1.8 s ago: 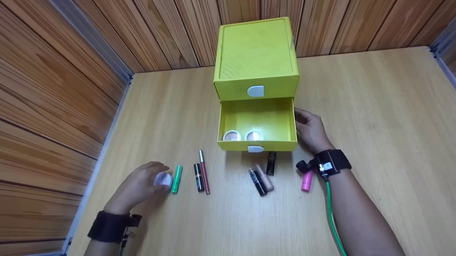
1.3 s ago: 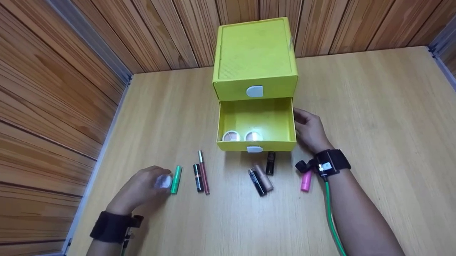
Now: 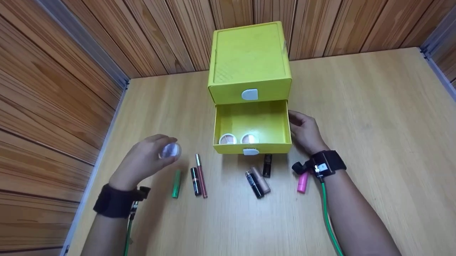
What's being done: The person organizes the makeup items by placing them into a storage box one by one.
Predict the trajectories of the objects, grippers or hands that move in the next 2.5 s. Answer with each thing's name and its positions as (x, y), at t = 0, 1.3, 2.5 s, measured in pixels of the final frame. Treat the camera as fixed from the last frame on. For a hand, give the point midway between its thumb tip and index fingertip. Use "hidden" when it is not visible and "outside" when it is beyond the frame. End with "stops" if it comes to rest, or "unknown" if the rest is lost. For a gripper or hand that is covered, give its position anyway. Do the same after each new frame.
round white cosmetic jar: (170, 151) (204, 119) (252, 116)
left hand: (182, 151) (216, 120) (263, 117)

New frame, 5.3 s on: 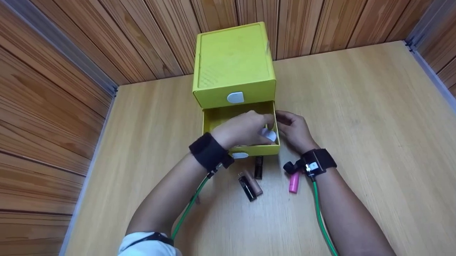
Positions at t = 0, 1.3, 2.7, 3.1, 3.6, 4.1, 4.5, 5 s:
left hand: (275, 140) (253, 133) (205, 153) (209, 157) (210, 163) (210, 162) (209, 161) (208, 158)
right hand: (276, 117) (277, 118) (280, 113) (295, 121) (287, 149) (289, 145) (285, 150) (285, 149)

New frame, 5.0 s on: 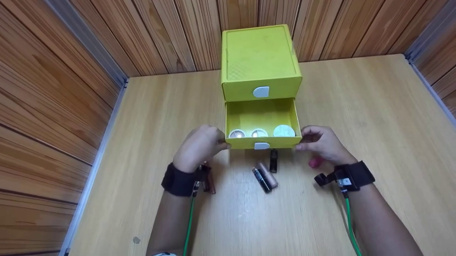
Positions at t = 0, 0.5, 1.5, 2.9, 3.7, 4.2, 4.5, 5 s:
yellow middle drawer: (262, 127) (262, 119) (260, 109) stops
yellow bottom drawer: hidden hidden (259, 124) (259, 121) (259, 126) (259, 131) (260, 133) (259, 136)
left hand: (230, 149) (232, 139) (232, 120) (230, 110) stops
right hand: (301, 144) (300, 136) (295, 117) (273, 126) (269, 135) (271, 147) (271, 153) (270, 158)

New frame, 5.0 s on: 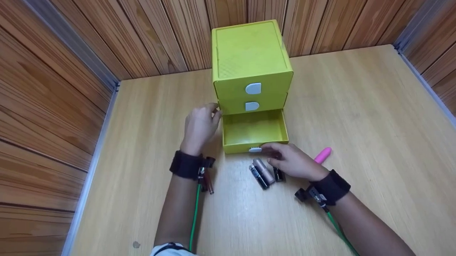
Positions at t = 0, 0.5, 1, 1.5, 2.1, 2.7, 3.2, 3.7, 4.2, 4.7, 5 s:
black lipstick with gold end: (279, 174) (279, 174) (279, 174) (279, 174) (273, 171) (278, 170) (268, 155) (244, 137) (233, 131) (230, 137) (230, 140)
right hand: (267, 155) (267, 160) (269, 159) (286, 165) (278, 167) (280, 163) (271, 148) (248, 131) (236, 125) (234, 132) (232, 136)

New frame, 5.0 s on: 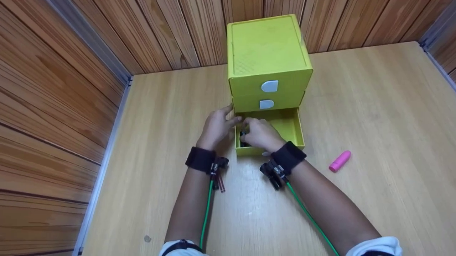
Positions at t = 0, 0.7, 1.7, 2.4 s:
right hand: (244, 134) (244, 133) (266, 135) (280, 147)

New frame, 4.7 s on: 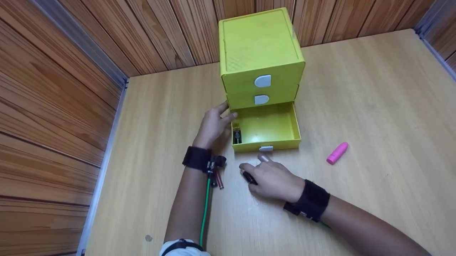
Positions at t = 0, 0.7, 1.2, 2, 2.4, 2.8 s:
black lipstick with silver end: (249, 178) (250, 156) (255, 146) (249, 130) (246, 126) (246, 131)
right hand: (249, 176) (249, 155) (252, 142) (246, 122) (246, 119) (245, 124)

